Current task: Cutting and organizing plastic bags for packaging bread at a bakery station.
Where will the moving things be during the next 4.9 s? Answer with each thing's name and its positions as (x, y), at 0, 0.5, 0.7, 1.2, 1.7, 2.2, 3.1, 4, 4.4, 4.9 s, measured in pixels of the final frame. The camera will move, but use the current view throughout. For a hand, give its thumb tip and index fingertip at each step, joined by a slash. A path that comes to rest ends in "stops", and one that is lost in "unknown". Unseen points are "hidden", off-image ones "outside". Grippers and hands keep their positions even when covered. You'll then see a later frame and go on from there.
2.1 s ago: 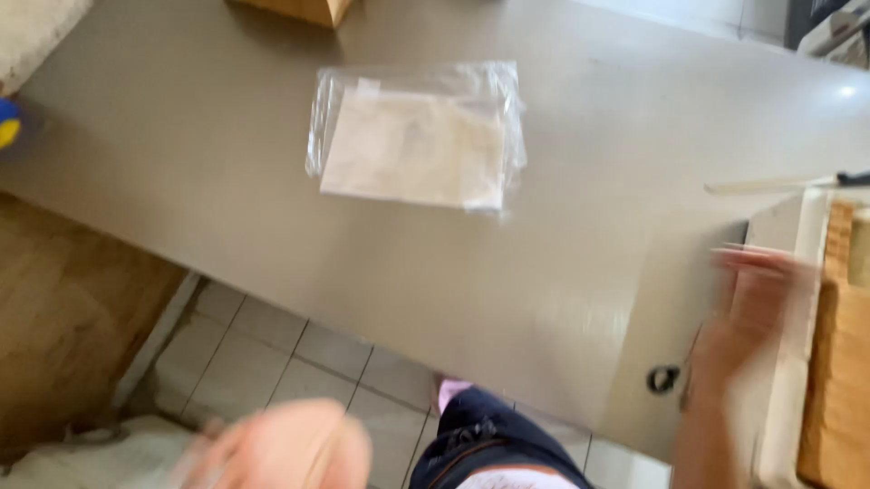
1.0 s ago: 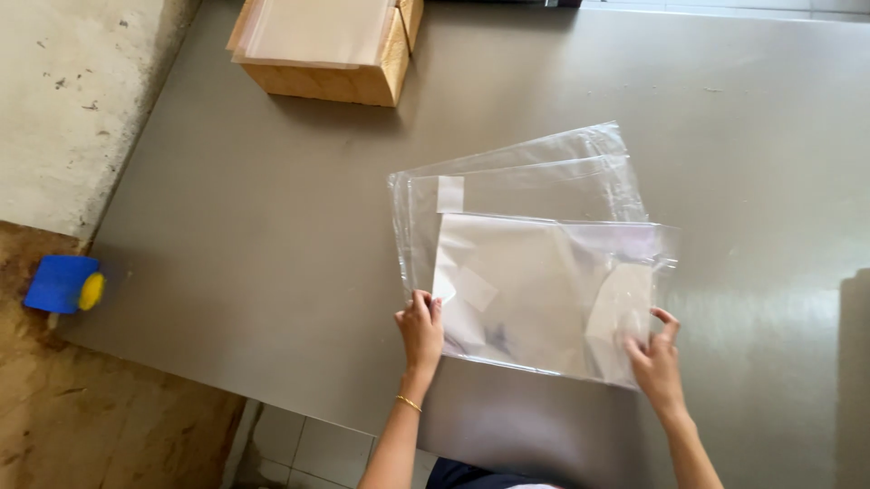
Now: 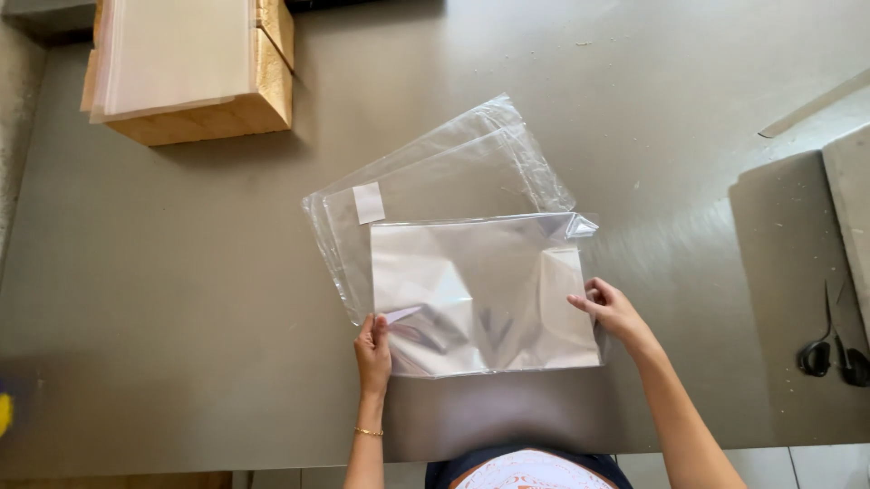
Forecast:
stack of clear plastic sheets: (483, 296) (555, 296) (562, 295) (669, 294) (690, 286) (680, 326) (638, 312) (623, 309) stops
clear plastic outer wrapper: (485, 295) (480, 297) (478, 294) (436, 287) (426, 265) (320, 325) (298, 318) (279, 332) stops
clear plastic bag with white label: (435, 197) (435, 197) (435, 197) (435, 197) (436, 227) (367, 274) (328, 278) (300, 284) stops
clear plastic bag with crinkled end: (442, 177) (442, 177) (442, 177) (442, 177) (445, 209) (413, 228) (375, 241) (351, 243) stops
left hand: (382, 319)/(392, 323) (374, 303)/(381, 311) (372, 294)/(374, 304) (357, 276)/(334, 264) (490, 208)/(480, 176) (388, 266)/(381, 231) (474, 245)/(474, 215) (507, 308)/(511, 308) (508, 308)/(495, 322) (520, 328)/(527, 297)
right hand: (573, 303)/(582, 295) (653, 291)/(655, 299) (662, 298)/(665, 289) (786, 304)/(781, 301) (827, 305)/(825, 298) (792, 338)/(781, 329) (712, 323)/(718, 318) (697, 317)/(705, 317) (701, 319)/(705, 318) (704, 319)/(707, 315)

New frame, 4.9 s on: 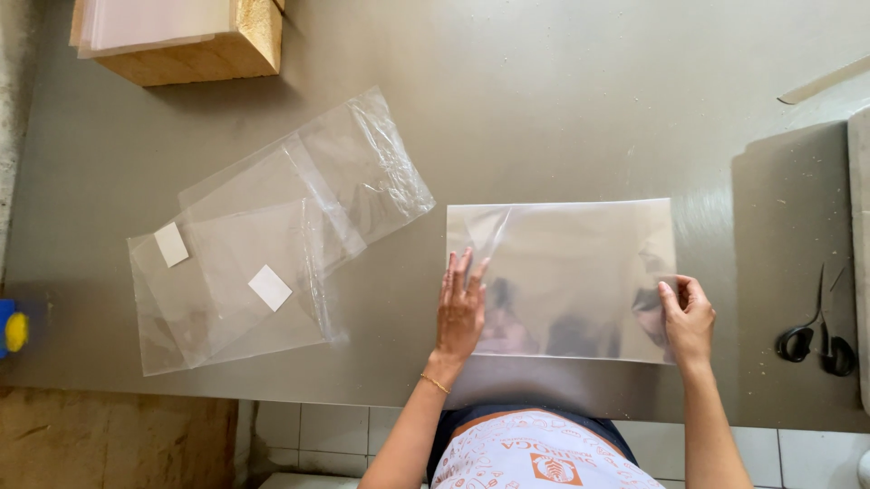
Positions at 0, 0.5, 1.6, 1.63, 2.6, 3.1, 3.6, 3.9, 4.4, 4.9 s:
stack of clear plastic sheets: (560, 281) (598, 284) (559, 290) (559, 285) (623, 258) (573, 255) (544, 260) (543, 255) (538, 251) (555, 237)
left hand: (476, 289)/(482, 259) (535, 362)/(543, 385) (478, 297)/(480, 275) (475, 292)/(480, 269) (486, 277)/(491, 256) (481, 264)/(482, 266) (469, 268)/(464, 272) (466, 263)/(464, 269) (457, 258)/(456, 264) (490, 307)/(526, 303)
right hand: (663, 287)/(669, 283) (693, 318)/(691, 316) (617, 215)/(602, 214) (625, 215)/(608, 212) (713, 289)/(711, 283) (658, 269)/(657, 263) (640, 319)/(635, 322) (641, 325)/(637, 336) (639, 325)/(638, 342) (642, 315)/(639, 329)

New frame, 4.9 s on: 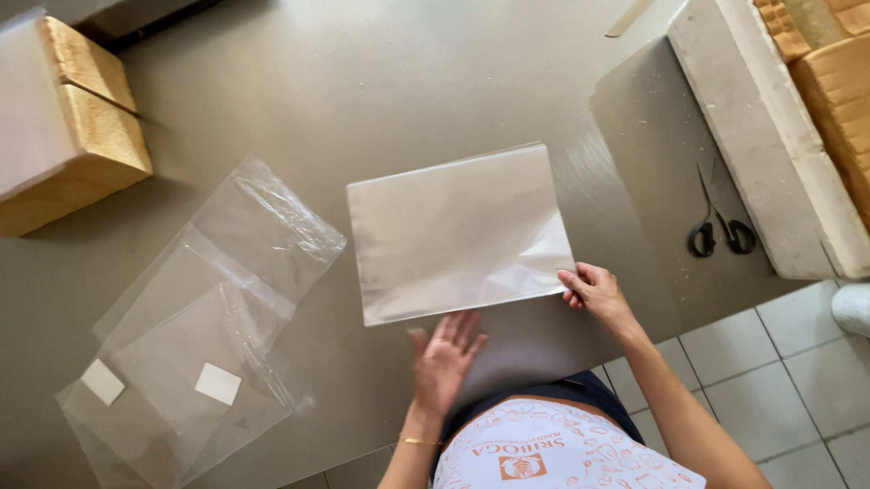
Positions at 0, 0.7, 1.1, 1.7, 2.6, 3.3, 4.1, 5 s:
stack of clear plastic sheets: (459, 234) (441, 245) (444, 245) (448, 243) (450, 241) (456, 247) stops
black-handled scissors: (714, 216) (714, 216) (714, 216) (708, 214) (611, 301) (601, 285) (556, 327) (555, 331)
left hand: (414, 328)/(453, 307) (529, 284)/(542, 309) (529, 283)/(543, 308) (532, 284)/(542, 309) (533, 282)/(547, 306) (531, 288)/(544, 312) (537, 292)/(547, 316) (537, 292)/(546, 315)
right hand: (561, 274)/(565, 288) (551, 283)/(554, 297) (554, 285)/(558, 296) (706, 240)/(720, 233) (589, 309)/(598, 288) (581, 293)/(586, 292) (543, 339)/(546, 352) (544, 344)/(544, 356)

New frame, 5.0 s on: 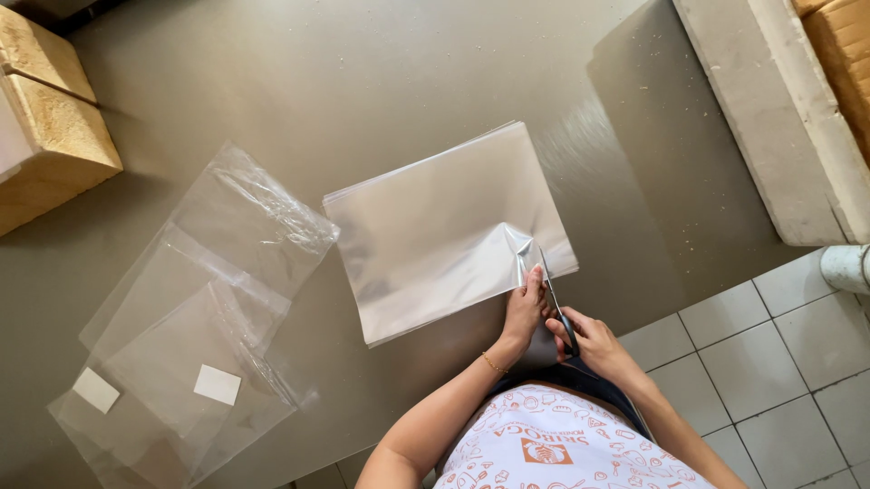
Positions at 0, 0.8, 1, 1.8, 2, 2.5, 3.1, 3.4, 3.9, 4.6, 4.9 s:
stack of clear plastic sheets: (450, 232) (452, 234) (451, 234) (451, 237) (450, 239) (455, 240) (456, 238) (457, 243) stops
black-handled scissors: (557, 307) (554, 299) (553, 301) (550, 293) (551, 294) (551, 286) (550, 281) (548, 279) (548, 279) (547, 274) (548, 270)
left hand: (537, 268)/(547, 291) (540, 271)/(544, 299) (537, 271)/(542, 298) (541, 273)/(545, 300) (541, 273)/(544, 300) (543, 274)/(546, 307) (545, 273)/(549, 312) (542, 275)/(543, 316) (539, 285)/(542, 313) stops
right hand: (547, 322)/(547, 334) (541, 317)/(546, 334) (540, 318)/(544, 334) (541, 310)/(552, 297) (540, 310)/(552, 295) (538, 307)/(563, 285) (539, 302)/(558, 310) (543, 300)/(556, 314) (541, 302)/(560, 322) (536, 297)/(551, 310) (533, 290)/(550, 307)

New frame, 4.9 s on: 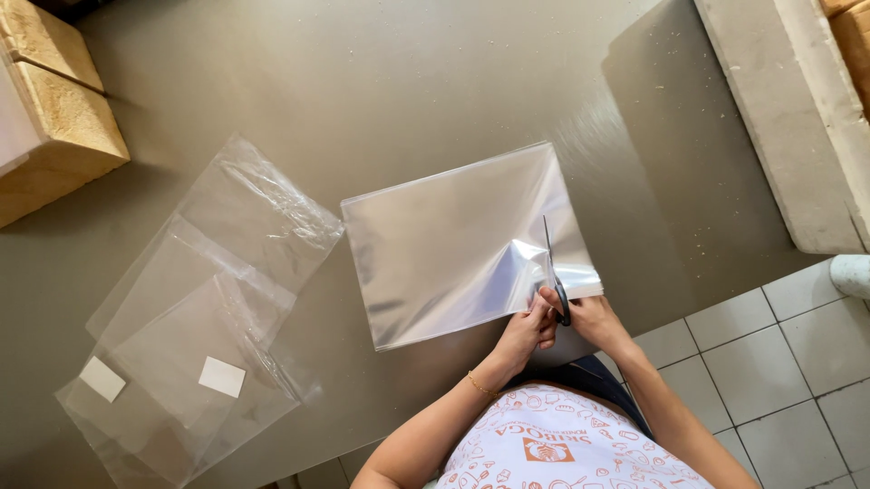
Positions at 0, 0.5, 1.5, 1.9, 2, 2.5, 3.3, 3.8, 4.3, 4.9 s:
stack of clear plastic sheets: (469, 246) (470, 248) (473, 252) (474, 256) (476, 256) (478, 257) (480, 259) (480, 260) (481, 262) (472, 260)
black-handled scissors: (555, 272) (553, 269) (552, 266) (550, 261) (551, 262) (551, 258) (550, 249) (549, 247) (547, 247) (579, 296)
left hand: (547, 293)/(549, 319) (548, 295)/(546, 320) (550, 300)/(548, 326) (551, 300)/(550, 328) (552, 298)/(551, 326) (551, 300)/(549, 328) (556, 306)/(553, 333) stops
right hand: (538, 292)/(555, 309) (533, 281)/(556, 298) (533, 290)/(564, 285) (540, 294)/(566, 281) (539, 290)/(566, 278) (536, 283)/(563, 281) (545, 281)/(565, 273) (569, 278)/(552, 273) (545, 287)/(548, 280) (589, 320)/(595, 331)

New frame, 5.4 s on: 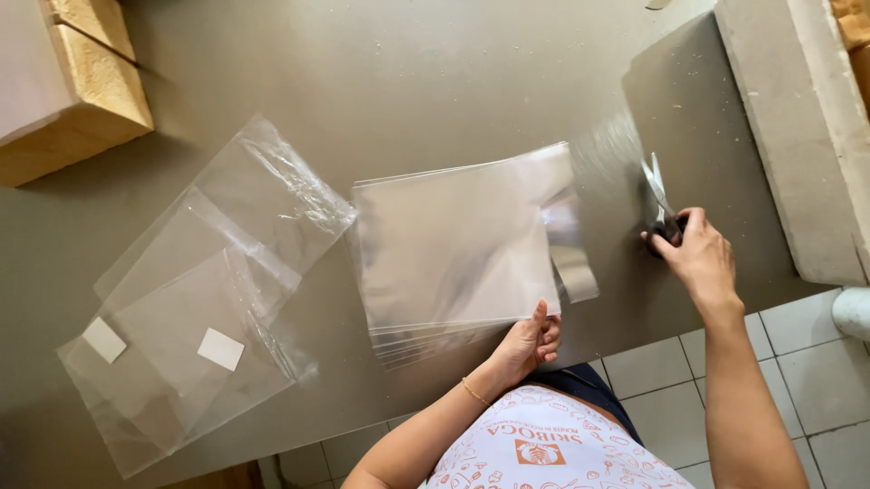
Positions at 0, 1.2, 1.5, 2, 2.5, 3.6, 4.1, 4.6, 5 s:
stack of clear plastic sheets: (469, 251) (489, 265) (513, 223) (521, 212) (532, 226) (489, 264) (505, 292) (504, 191) (486, 257)
black-handled scissors: (662, 206) (664, 312) stops
left hand: (540, 299)/(558, 324) (404, 265)/(390, 265) (406, 280)/(410, 271) (429, 288)/(431, 278) (400, 257)/(411, 234) (424, 298)/(430, 301) (420, 321)/(423, 325) (378, 229)/(395, 219) (396, 279)/(419, 260)
right hand: (650, 236)/(686, 219) (550, 253)/(559, 243) (588, 232)/(590, 221) (588, 229)/(596, 223) (631, 211)/(637, 196) (594, 201)/(610, 153) (587, 233)/(587, 229) (644, 184)/(623, 184) (600, 269)/(589, 243)

